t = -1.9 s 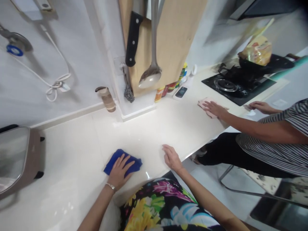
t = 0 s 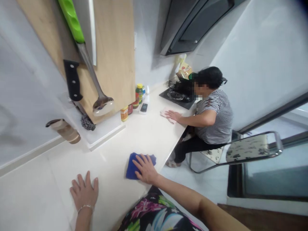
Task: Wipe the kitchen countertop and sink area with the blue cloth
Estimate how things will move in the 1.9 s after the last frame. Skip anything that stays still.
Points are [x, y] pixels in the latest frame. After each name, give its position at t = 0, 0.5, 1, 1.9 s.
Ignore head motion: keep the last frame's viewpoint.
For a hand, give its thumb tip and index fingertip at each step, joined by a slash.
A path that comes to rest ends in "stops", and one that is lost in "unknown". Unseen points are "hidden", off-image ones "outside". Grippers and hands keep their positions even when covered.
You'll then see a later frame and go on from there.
blue cloth: [139, 166] [166, 137] [152, 127] [134, 157]
right hand: [135, 171]/[133, 159] [162, 139]/[163, 133] [147, 128]/[151, 123] [130, 164]/[128, 154]

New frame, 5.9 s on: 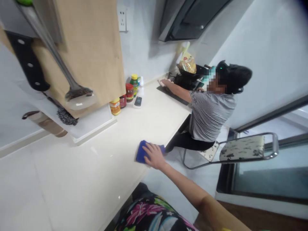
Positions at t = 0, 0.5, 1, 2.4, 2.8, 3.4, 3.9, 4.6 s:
blue cloth: [148, 152] [155, 133] [121, 138] [40, 158] [37, 155] [58, 201] outside [115, 197]
right hand: [145, 158]/[143, 147] [151, 135]/[152, 127] [117, 142]/[117, 134] [34, 167]/[30, 160] [33, 164]/[27, 158] [53, 217]/[45, 205] outside [115, 208]/[106, 195]

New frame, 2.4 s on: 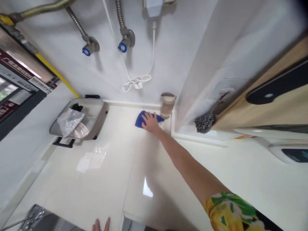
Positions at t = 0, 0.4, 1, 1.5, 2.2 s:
blue cloth: [147, 119] [146, 116] [142, 160] [147, 210] [175, 211]
right hand: [142, 123]/[142, 116] [142, 120]/[141, 113] [136, 167]/[136, 154] [142, 224]/[139, 202] [169, 218]/[169, 198]

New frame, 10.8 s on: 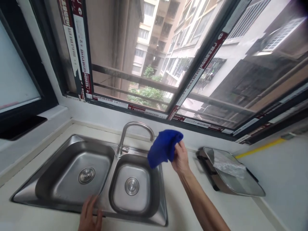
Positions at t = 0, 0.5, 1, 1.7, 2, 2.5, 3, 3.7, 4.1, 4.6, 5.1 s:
blue cloth: [164, 146] [141, 127] [137, 128] [135, 125] [129, 126] [132, 129] [135, 126] [129, 126] [127, 132] [124, 137] [119, 144]
left hand: [101, 203]/[99, 190] [128, 138]/[121, 129] [130, 130]/[129, 135] [130, 134]/[130, 133] unknown
right hand: [173, 143]/[171, 136] [146, 125]/[142, 120] [139, 131]/[138, 123] [122, 129]/[124, 127] [120, 132]/[118, 130] [136, 130]/[130, 123] [127, 130]/[126, 127] [123, 133]/[117, 123] [146, 123]/[144, 132] [150, 123]/[146, 132] [150, 124]/[147, 132]

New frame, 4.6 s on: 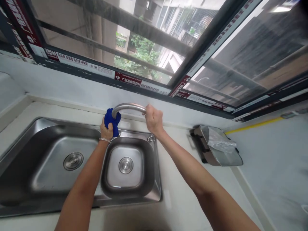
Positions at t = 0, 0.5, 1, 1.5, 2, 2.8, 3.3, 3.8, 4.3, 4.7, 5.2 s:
blue cloth: [112, 121] [106, 128] [104, 133] [108, 128] [106, 130] [103, 134] [107, 130] [106, 131] [106, 127] [107, 132] [110, 129]
left hand: [111, 122]/[109, 116] [109, 126]/[106, 126] [101, 133]/[96, 130] [106, 131]/[101, 127] [101, 124]/[105, 124] [102, 136]/[98, 131] [100, 123]/[102, 123] [100, 126]/[102, 126] [110, 131]/[105, 123] [115, 132]/[111, 120] [117, 132]/[105, 124]

